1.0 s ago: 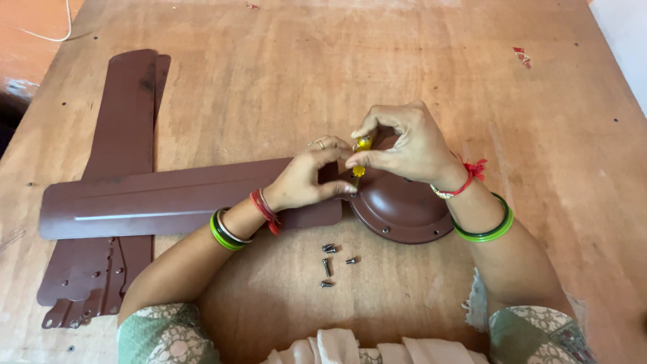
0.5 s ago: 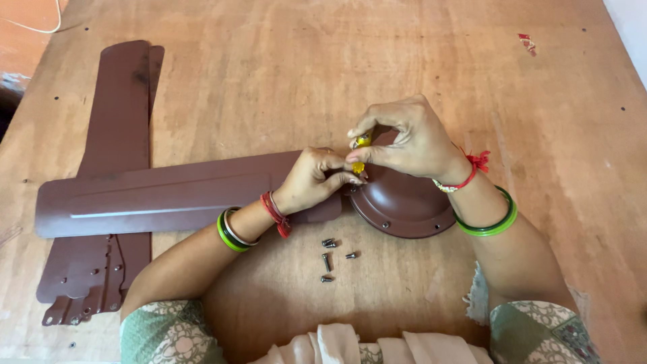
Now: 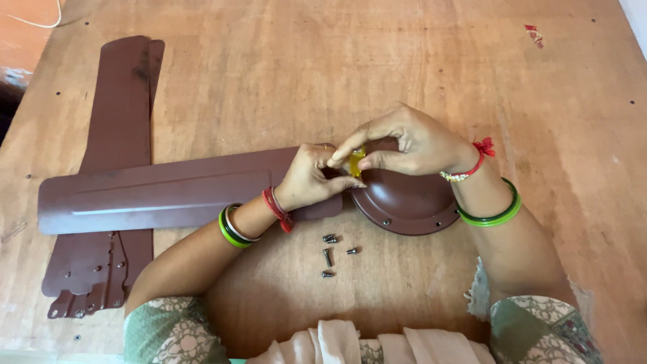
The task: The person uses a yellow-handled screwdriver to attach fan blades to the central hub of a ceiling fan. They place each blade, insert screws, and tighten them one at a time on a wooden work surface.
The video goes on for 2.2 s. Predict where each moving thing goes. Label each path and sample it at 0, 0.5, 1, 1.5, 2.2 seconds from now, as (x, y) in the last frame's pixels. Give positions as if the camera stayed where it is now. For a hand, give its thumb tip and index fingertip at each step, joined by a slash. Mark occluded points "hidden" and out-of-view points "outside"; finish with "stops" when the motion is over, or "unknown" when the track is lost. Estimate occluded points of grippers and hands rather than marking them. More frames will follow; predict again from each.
right hand: (363, 171)/(344, 161) (357, 159)/(343, 148) (354, 157)/(345, 146) (360, 156)/(347, 136) (357, 147)/(351, 134)

